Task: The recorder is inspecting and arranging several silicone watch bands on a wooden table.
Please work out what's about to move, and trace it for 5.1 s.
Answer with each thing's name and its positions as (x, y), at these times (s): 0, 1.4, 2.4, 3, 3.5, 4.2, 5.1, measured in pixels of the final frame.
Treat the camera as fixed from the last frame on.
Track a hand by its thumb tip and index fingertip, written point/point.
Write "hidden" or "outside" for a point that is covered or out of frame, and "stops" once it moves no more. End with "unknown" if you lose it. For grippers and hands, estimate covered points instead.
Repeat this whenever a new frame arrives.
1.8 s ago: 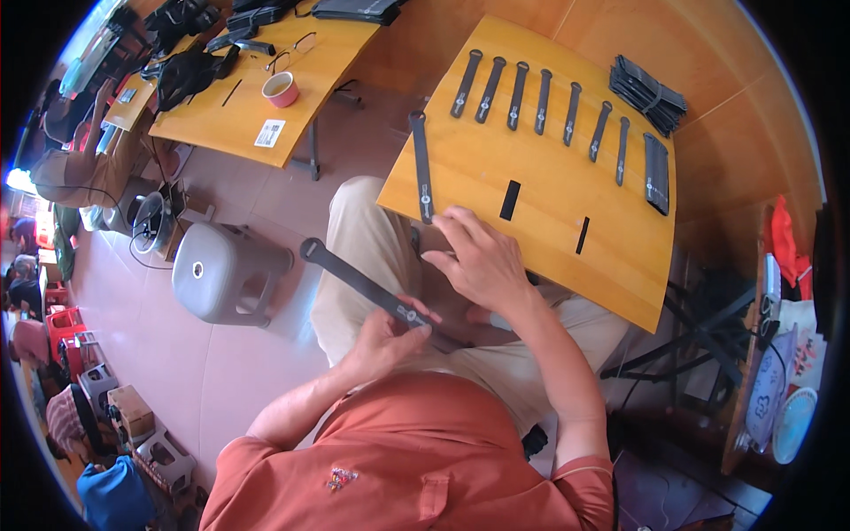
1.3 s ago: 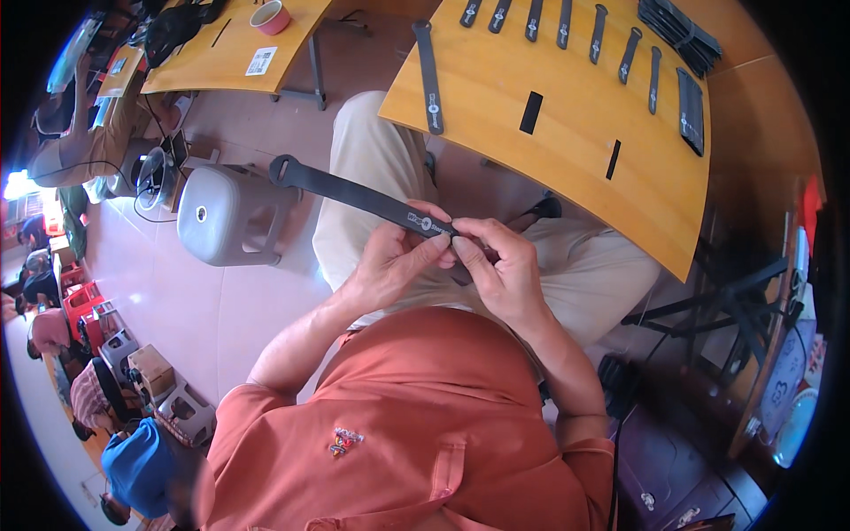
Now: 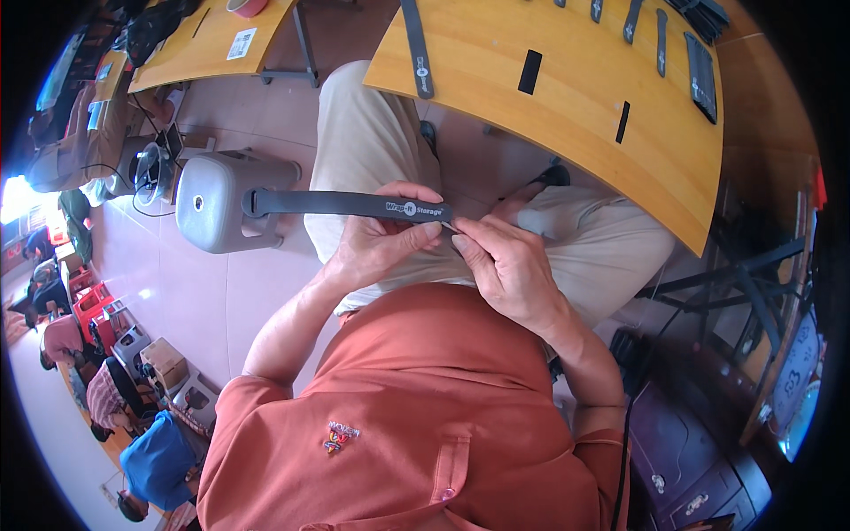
bunch of dark gray straps: (348, 203) (352, 213) (364, 243) (401, 270) (380, 262) (390, 175) (389, 163)
small purple-handled pick tool: (453, 230) (454, 229) hidden hidden hidden hidden (485, 245)
left hand: (431, 226)/(433, 199) (438, 228)/(439, 205) (445, 228)/(442, 211) (451, 225)/(440, 203) (456, 226)/(451, 203) (455, 242)/(459, 223) (448, 242)/(458, 233)
right hand: (462, 240)/(459, 222) (462, 243)/(463, 222) (477, 236)/(459, 205) (471, 236)/(460, 192) (481, 239)/(464, 203) (500, 248)/(478, 232) (460, 249)/(460, 231)

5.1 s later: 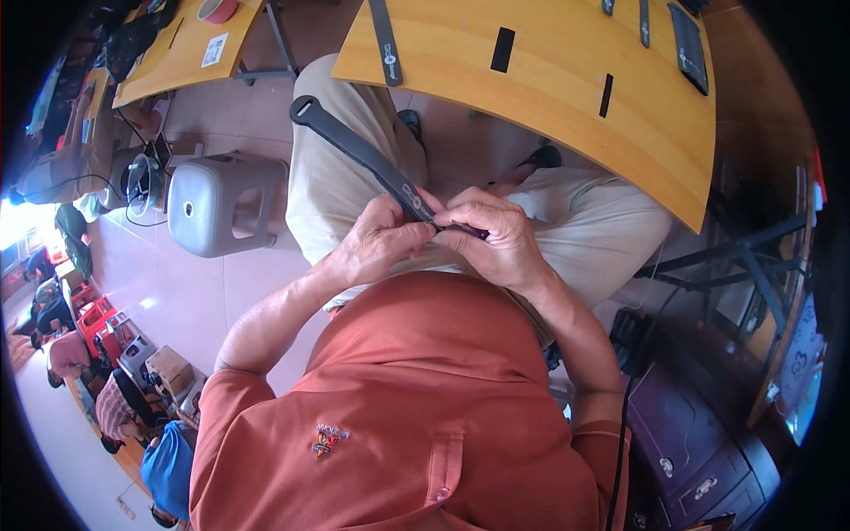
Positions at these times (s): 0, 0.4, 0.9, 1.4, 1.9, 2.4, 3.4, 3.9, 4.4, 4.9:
bunch of dark gray straps: (363, 154) (358, 171) (381, 184) (383, 178) (393, 184) (492, 166) (498, 206) (495, 167) (538, 167) (483, 112)
dark gray strap: hidden hidden hidden hidden hidden hidden (768, 168) (704, 154) (698, 160) (698, 160)
left hand: (429, 229)/(440, 219) (429, 244)/(440, 231) (445, 269)/(457, 257) (443, 264)/(458, 255) (451, 275)/(463, 269) (464, 275)/(474, 279) (448, 259)/(437, 278) (466, 234)/(493, 241) (499, 234)/(512, 234) (504, 207)/(497, 191)
right hand: (442, 236)/(440, 217) (449, 235)/(448, 226) (458, 272)/(457, 247) (458, 260)/(464, 255) (484, 251)/(495, 247) (485, 262)/(503, 231) (793, 200)/(786, 196) (679, 188)/(688, 182) (636, 211)/(654, 193) (523, 235)/(537, 195)

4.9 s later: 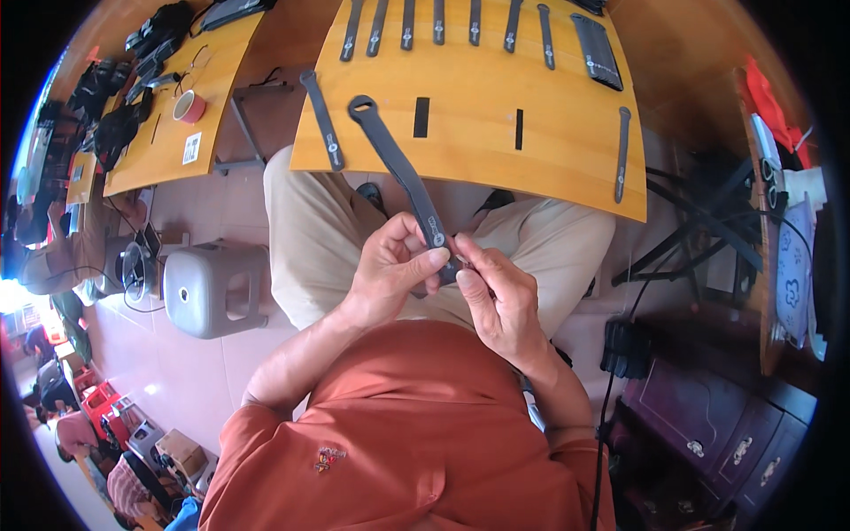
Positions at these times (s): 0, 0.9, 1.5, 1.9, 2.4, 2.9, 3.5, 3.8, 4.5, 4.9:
bunch of dark gray straps: (405, 179) (356, 225) (350, 237) (338, 244) (337, 255) (331, 260) (330, 260) (329, 260) (333, 259) (338, 260)
small purple-handled pick tool: hidden (466, 270) (456, 272) (452, 252) (434, 156) (390, 92) (345, 90) (346, 90) (398, 77) (403, 80)
left hand: (439, 252)/(431, 241) (436, 267)/(441, 250) (422, 270)/(433, 274) (409, 269)/(416, 253) (410, 279)/(416, 259) (400, 283)/(406, 265) (395, 279)/(400, 264) (396, 279)/(400, 264) (401, 280)/(405, 265) (403, 284)/(408, 270)
right hand: (459, 271)/(461, 235) (449, 266)/(449, 246) (436, 274)/(429, 247) (433, 255)/(431, 226) (438, 159)/(435, 146) (407, 87)/(395, 73) (368, 88)/(360, 76) (368, 90)/(361, 78) (420, 80)/(418, 70) (422, 84)/(420, 75)

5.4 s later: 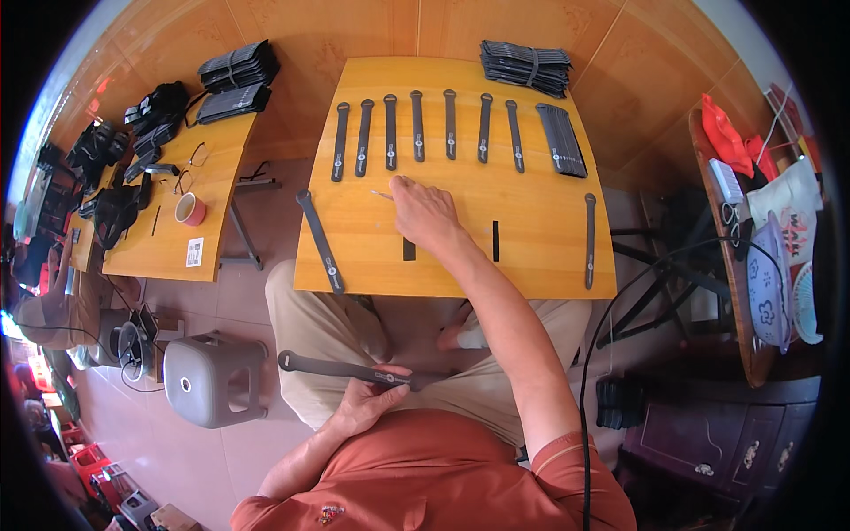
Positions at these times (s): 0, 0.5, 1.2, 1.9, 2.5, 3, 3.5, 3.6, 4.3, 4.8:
bunch of dark gray straps: (344, 369) (342, 371) (337, 363) (321, 370) (319, 363) (314, 353) (319, 362) stops
small purple-handled pick tool: (389, 196) (397, 198) (423, 335) (352, 287) (374, 294) (402, 357) (401, 370) (402, 370) (395, 373) (393, 376)
left hand: (405, 388)/(408, 374) (406, 389)/(408, 375) (401, 379)/(405, 363) (385, 378)/(388, 364) (382, 372)/(385, 355) (376, 364)/(378, 347) (380, 374)/(381, 353) (380, 374)/(381, 353) (379, 375)/(378, 357) (374, 378)/(377, 365)
right hand: (408, 201)/(405, 192) (413, 203)/(408, 188) (403, 335)/(400, 320) (352, 282)/(347, 272) (352, 300)/(352, 273) (397, 361)/(387, 346) (405, 377)/(394, 359) (406, 378)/(395, 360) (406, 380)/(394, 365) (404, 384)/(394, 370)

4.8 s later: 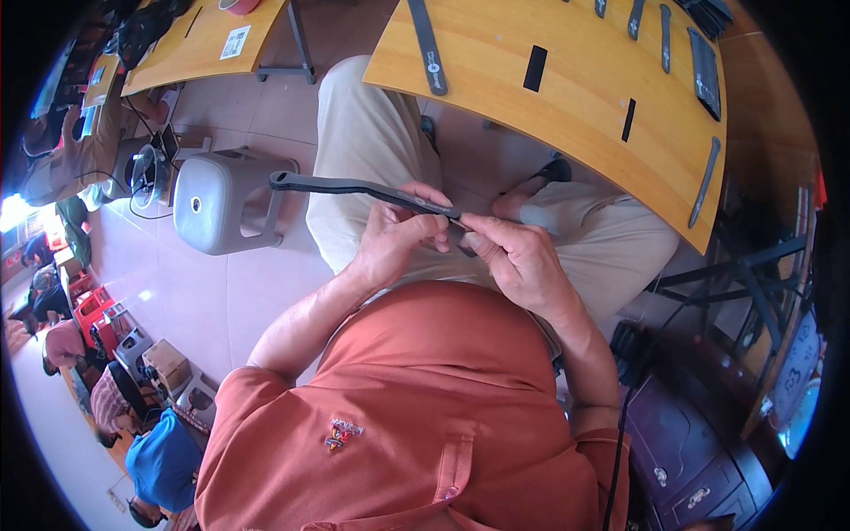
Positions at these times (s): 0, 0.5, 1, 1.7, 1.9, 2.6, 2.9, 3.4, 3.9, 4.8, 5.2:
bunch of dark gray straps: (367, 189) (360, 196) (354, 214) (356, 222) (361, 230) (375, 258) (384, 246) (396, 222) (425, 170) (411, 175) (396, 181)
small purple-handled pick tool: (462, 226) (455, 227) (450, 227) (460, 227) (463, 227) (471, 239) (473, 244) (479, 252) (482, 253) (498, 252) (490, 261)
left hand: (436, 221)/(444, 206) (434, 225)/(438, 211) (437, 223)/(437, 211) (445, 219)/(441, 210) (446, 222)/(442, 212) (448, 221)/(440, 212) (459, 230)/(449, 208) (458, 252)/(465, 226) (460, 253)/(469, 230) (456, 255)/(467, 240) (457, 253)/(467, 232)
right hand: (473, 240)/(465, 218) (470, 240)/(461, 219) (463, 241)/(457, 220) (466, 237)/(453, 206) (463, 231)/(453, 201) (473, 238)/(458, 207) (475, 239)/(463, 208) (499, 261)/(481, 242) (499, 263)/(480, 244) (470, 264)/(477, 251) (479, 255)/(479, 245)

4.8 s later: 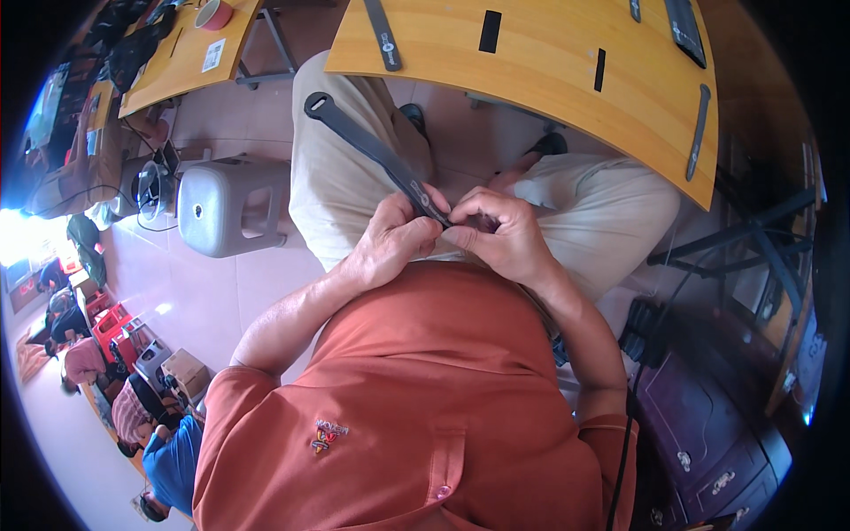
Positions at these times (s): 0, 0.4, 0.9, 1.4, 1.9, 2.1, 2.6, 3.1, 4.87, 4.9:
bunch of dark gray straps: (379, 153) (364, 160) (409, 146) (490, 116) (497, 113) (481, 110) (547, 163) (401, 143) (338, 95) (337, 95)
dark gray strap: hidden hidden hidden hidden hidden hidden (571, 199) (752, 82) (429, 31) (428, 30)
left hand: (432, 228)/(444, 212) (434, 225)/(443, 204) (426, 241)/(446, 216) (452, 221)/(453, 221) (459, 244)/(458, 239) (468, 243)/(468, 235) (455, 243)/(466, 238) (358, 228)/(368, 229) (338, 188)/(353, 179) (339, 187)/(353, 178)
right hand: (447, 235)/(454, 222) (455, 225)/(454, 214) (452, 237)/(454, 239) (474, 237)/(487, 234) (477, 259)/(501, 239) (478, 249)/(497, 240) (627, 184)/(623, 183) unknown

